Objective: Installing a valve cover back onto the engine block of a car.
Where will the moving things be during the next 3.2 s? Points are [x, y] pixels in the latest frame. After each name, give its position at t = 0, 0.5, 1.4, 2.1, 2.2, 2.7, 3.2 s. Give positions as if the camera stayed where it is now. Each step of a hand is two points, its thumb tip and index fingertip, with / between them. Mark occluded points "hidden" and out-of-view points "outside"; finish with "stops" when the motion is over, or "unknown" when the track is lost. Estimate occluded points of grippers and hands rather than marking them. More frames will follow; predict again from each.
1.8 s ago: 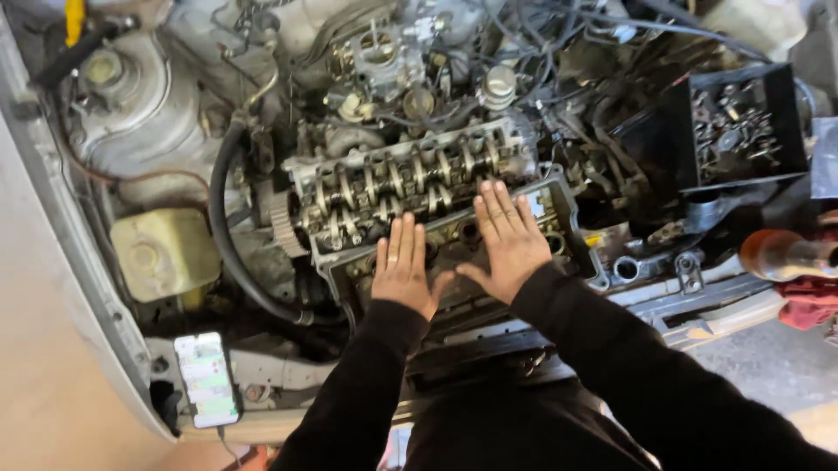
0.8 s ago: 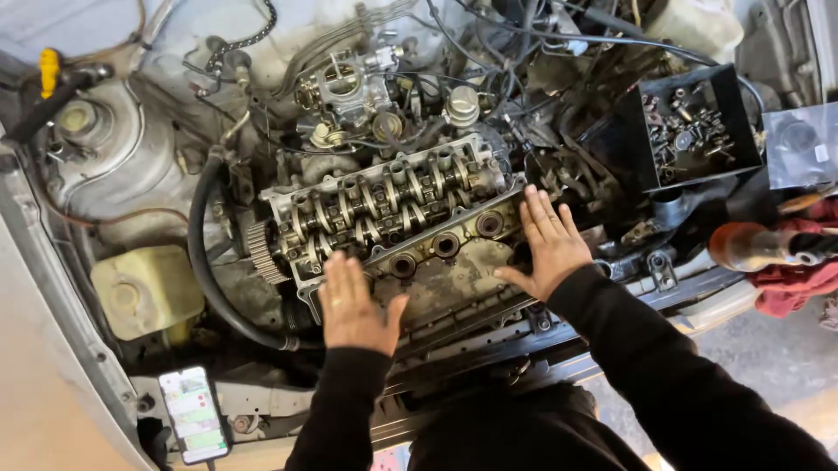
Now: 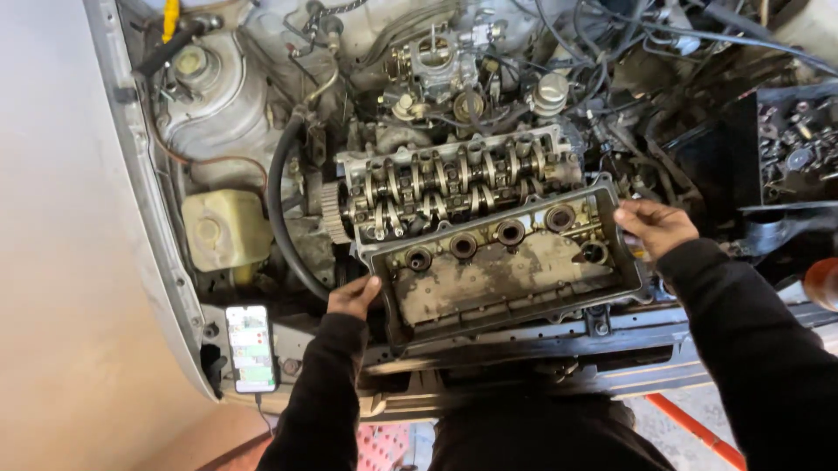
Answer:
silver metal valve cover: [498, 266] [502, 264] [500, 264] [500, 271] [507, 285] [520, 332] [530, 398]
left hand: [375, 278]/[375, 273] [385, 288]/[376, 274] [372, 295]/[370, 284] [369, 274]/[378, 269] [359, 285]/[377, 281] [318, 328]/[353, 313] [301, 382]/[334, 361]
right hand: [621, 211]/[617, 204] [620, 228]/[624, 208] [645, 224]/[630, 218] [645, 216]/[616, 222] [669, 236]/[643, 246] [741, 272]/[704, 293] [800, 382]/[726, 339]

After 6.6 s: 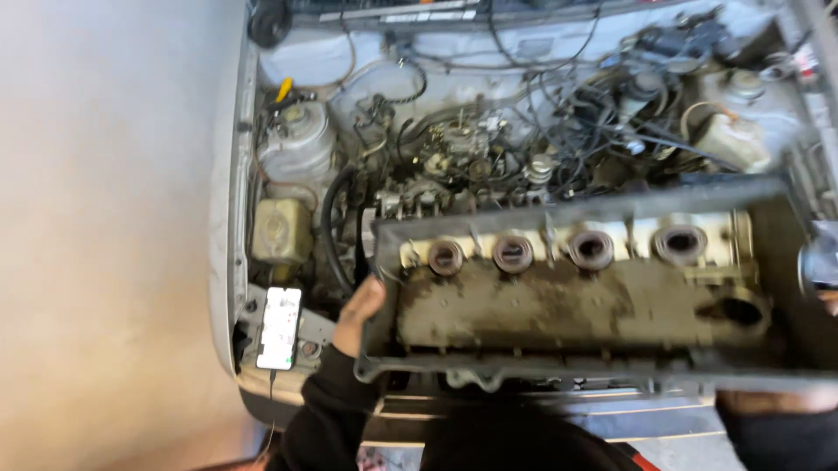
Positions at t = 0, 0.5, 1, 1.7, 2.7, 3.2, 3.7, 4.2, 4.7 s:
silver metal valve cover: [576, 290] outside outside hidden outside [831, 160] outside [703, 66] [531, 148]
left hand: [379, 284]/[397, 264] [359, 83]/[407, 61] [385, 55]/[407, 68] outside unknown

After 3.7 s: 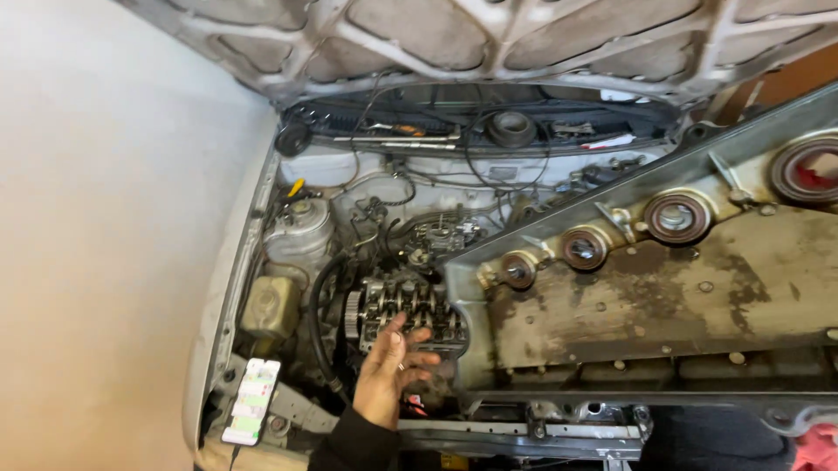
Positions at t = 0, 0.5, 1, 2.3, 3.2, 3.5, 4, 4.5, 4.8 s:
silver metal valve cover: [681, 288] [583, 208] [485, 253] [440, 297] [440, 299] [439, 294] stops
left hand: [394, 336]/[405, 316] [342, 348]/[337, 324] [432, 307]/[401, 256] [371, 332]/[360, 310] [371, 332]/[361, 314] [372, 328]/[361, 310] [369, 337]/[356, 324] [368, 332]/[356, 322] [365, 333]/[350, 327]
right hand: [679, 268]/[664, 236] [615, 249]/[603, 223] [447, 279]/[456, 253] [388, 307]/[392, 293] [389, 310]/[392, 292] [389, 305]/[395, 287] [389, 297]/[396, 281] [390, 287]/[397, 274] [391, 279]/[399, 272]

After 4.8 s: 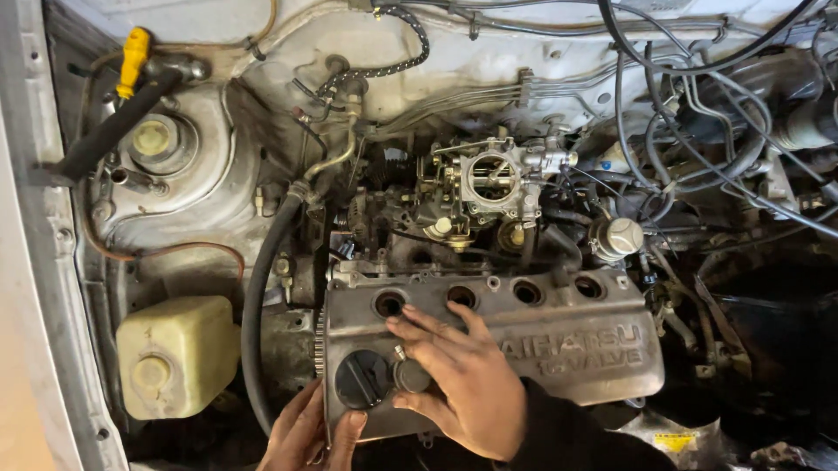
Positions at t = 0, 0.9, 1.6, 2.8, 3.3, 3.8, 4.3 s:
left hand: [352, 410]/[323, 382] [364, 398]/[340, 372] [448, 385]/[407, 298] [435, 376]/[423, 301] [439, 378]/[420, 314] [445, 372]/[425, 303] [437, 365]/[422, 306]
right hand: [394, 406]/[409, 355] [397, 395]/[403, 356] [550, 359]/[579, 268] [548, 361]/[579, 272] [547, 358]/[581, 272] [549, 345]/[584, 268] [544, 350]/[585, 285]

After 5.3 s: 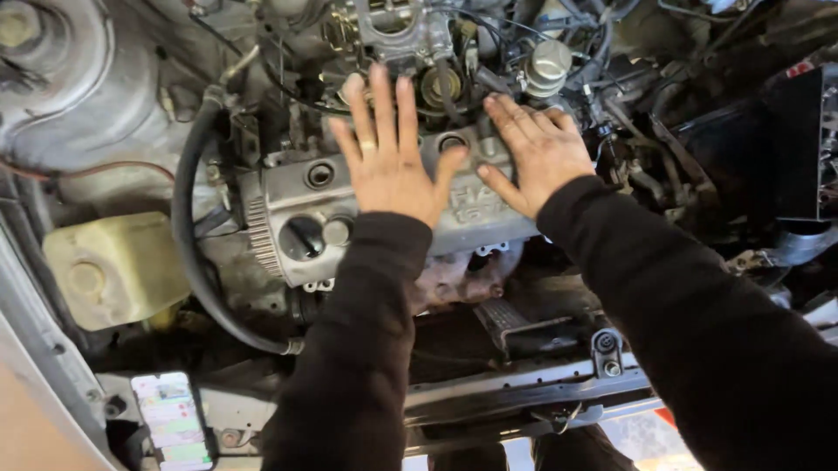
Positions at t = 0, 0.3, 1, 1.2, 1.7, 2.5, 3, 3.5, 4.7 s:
silver metal valve cover: [412, 203] [420, 203] [427, 197] [449, 211] stops
left hand: [472, 148]/[404, 74] [469, 150]/[402, 83] [476, 168]/[441, 119] [477, 173]/[446, 123] [526, 200]/[500, 150] outside outside outside outside
right hand: [482, 174]/[496, 95] [492, 167]/[498, 96] [607, 206]/[591, 185] [621, 340]/[613, 306] outside outside outside outside outside

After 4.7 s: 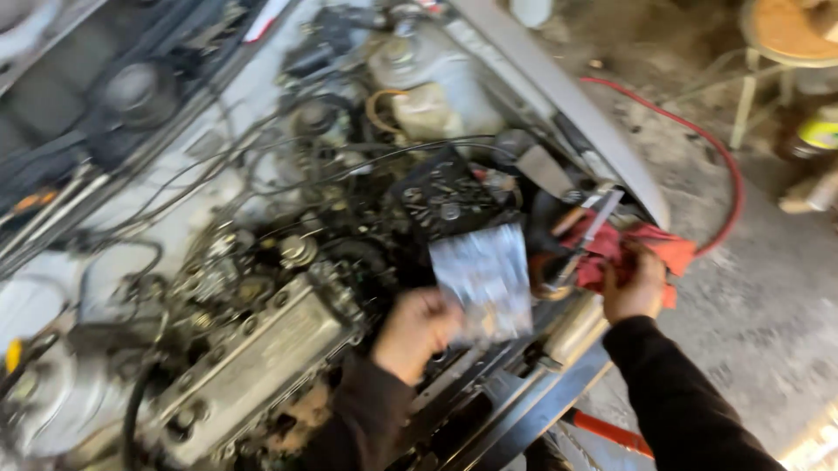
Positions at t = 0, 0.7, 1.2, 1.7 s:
red shop rag: [628, 255] [662, 258] outside outside
plastic bag of seals: [482, 284] [491, 336] stops
left hand: [458, 310]/[458, 311] [471, 365]/[448, 339] outside outside
right hand: [605, 264]/[627, 245] [677, 279]/[703, 270] unknown

